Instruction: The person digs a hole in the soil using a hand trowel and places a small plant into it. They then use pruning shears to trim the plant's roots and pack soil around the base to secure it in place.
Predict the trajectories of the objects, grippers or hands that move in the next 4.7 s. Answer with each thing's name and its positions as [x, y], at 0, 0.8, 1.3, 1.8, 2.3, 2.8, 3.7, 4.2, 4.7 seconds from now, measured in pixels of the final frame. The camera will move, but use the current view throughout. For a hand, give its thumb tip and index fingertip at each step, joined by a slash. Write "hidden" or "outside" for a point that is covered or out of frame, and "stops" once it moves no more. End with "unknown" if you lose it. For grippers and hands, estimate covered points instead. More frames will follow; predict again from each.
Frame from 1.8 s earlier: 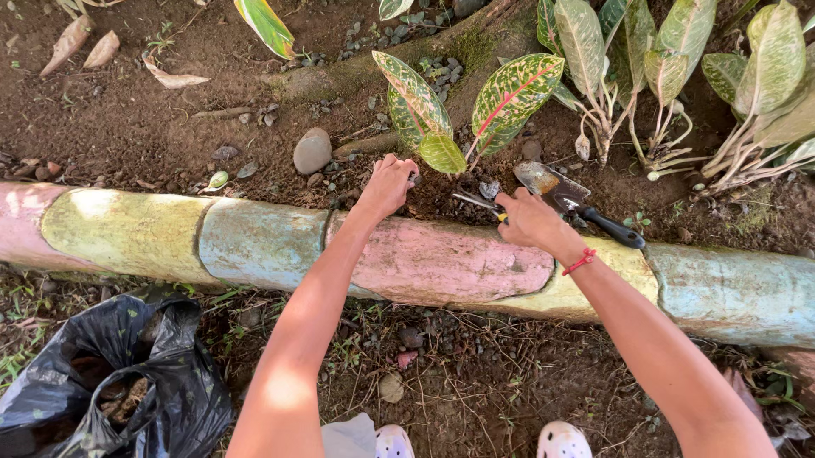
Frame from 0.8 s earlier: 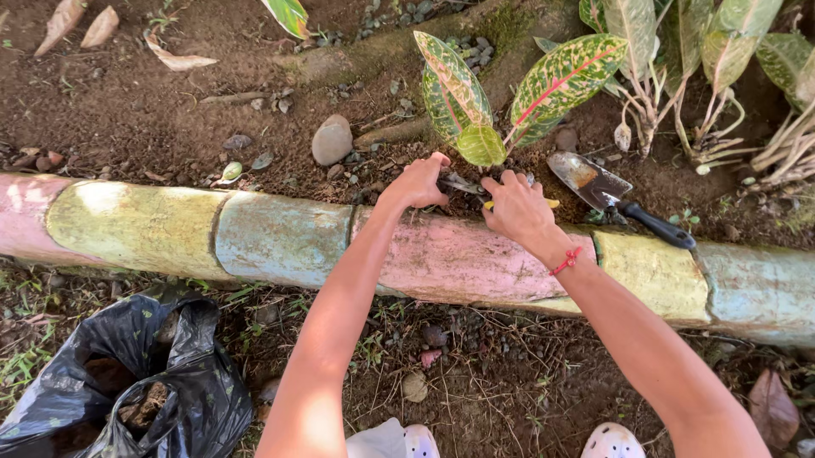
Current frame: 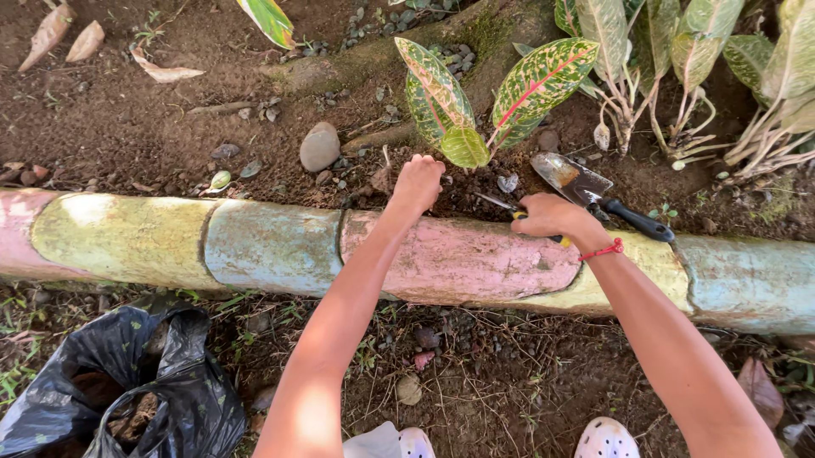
yellow-handled pruning shears: [513, 211] [527, 198] [504, 202] [499, 204] [491, 194] [489, 197] [492, 196] [550, 179] [531, 201]
left hand: [437, 188]/[438, 175] [461, 178]/[462, 170] [460, 185]/[465, 181] [451, 183]/[457, 183] [448, 177]/[454, 179] [447, 176]/[453, 177] [448, 185]/[450, 187] [481, 179]/[485, 173] [464, 193]/[464, 180]
right hand: [516, 229]/[526, 204] [530, 219]/[536, 212] [506, 218]/[508, 207] [506, 219]/[510, 207] [499, 209]/[503, 200] [494, 208]/[495, 190] [513, 211]/[503, 200] [567, 194]/[558, 171] [544, 217]/[537, 195]

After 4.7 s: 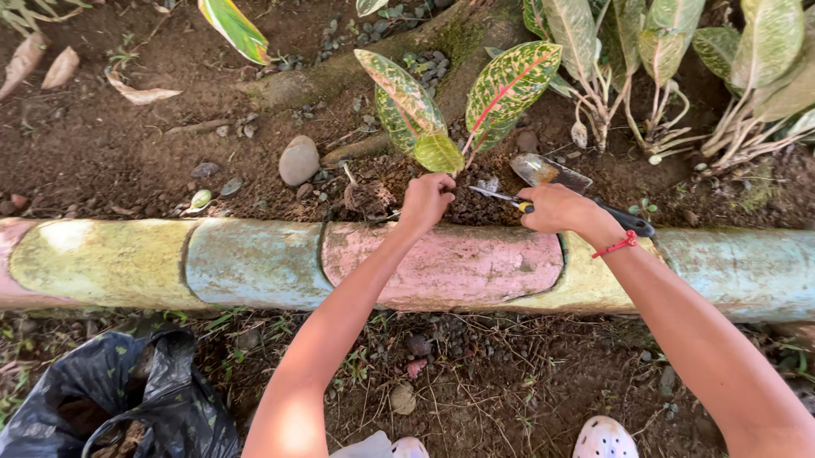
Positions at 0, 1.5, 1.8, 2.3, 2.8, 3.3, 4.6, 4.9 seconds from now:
yellow-handled pruning shears: [517, 202] [465, 198] [473, 201] [466, 197] [502, 191] [476, 198] [496, 197] [522, 180]
left hand: [450, 197]/[450, 184] [429, 181]/[430, 179] [430, 188]/[431, 181] [432, 181]/[432, 182] [426, 159]/[428, 146] [430, 179]/[432, 174] [429, 185]/[432, 179] [432, 187]/[432, 191]
right hand: [529, 218]/[523, 196] [471, 212]/[473, 199] [480, 215]/[480, 203] [475, 210]/[478, 197] [512, 207]/[520, 188] [482, 214]/[485, 200] [511, 207]/[520, 191] [543, 189]/[543, 175]

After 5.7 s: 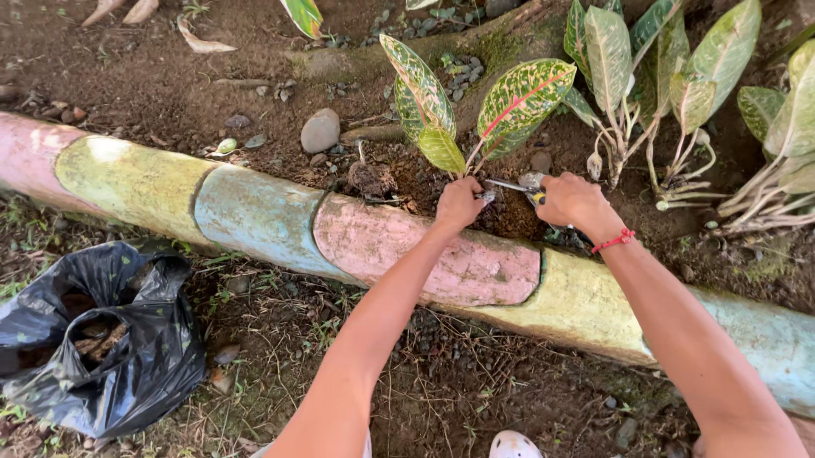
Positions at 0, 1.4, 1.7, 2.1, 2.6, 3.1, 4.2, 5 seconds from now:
yellow-handled pruning shears: [530, 192] [493, 203] [490, 203] [483, 206] [489, 208] [494, 213] stops
small crumpled gray scrap: [488, 197] [442, 197] [441, 190] [439, 186] [435, 190] [445, 197] [451, 193] [451, 189]
left hand: [482, 201]/[477, 190] [431, 203]/[432, 192] [437, 199]/[434, 193] [437, 192]/[439, 186] [434, 191]/[437, 188] [446, 197]/[448, 197] [449, 195]/[445, 184] [449, 190]/[441, 182]
right hand: [546, 206]/[549, 188] [504, 216]/[498, 198] [496, 216]/[495, 195] [487, 216]/[488, 205] [489, 224]/[495, 203] [492, 223]/[497, 211] stops

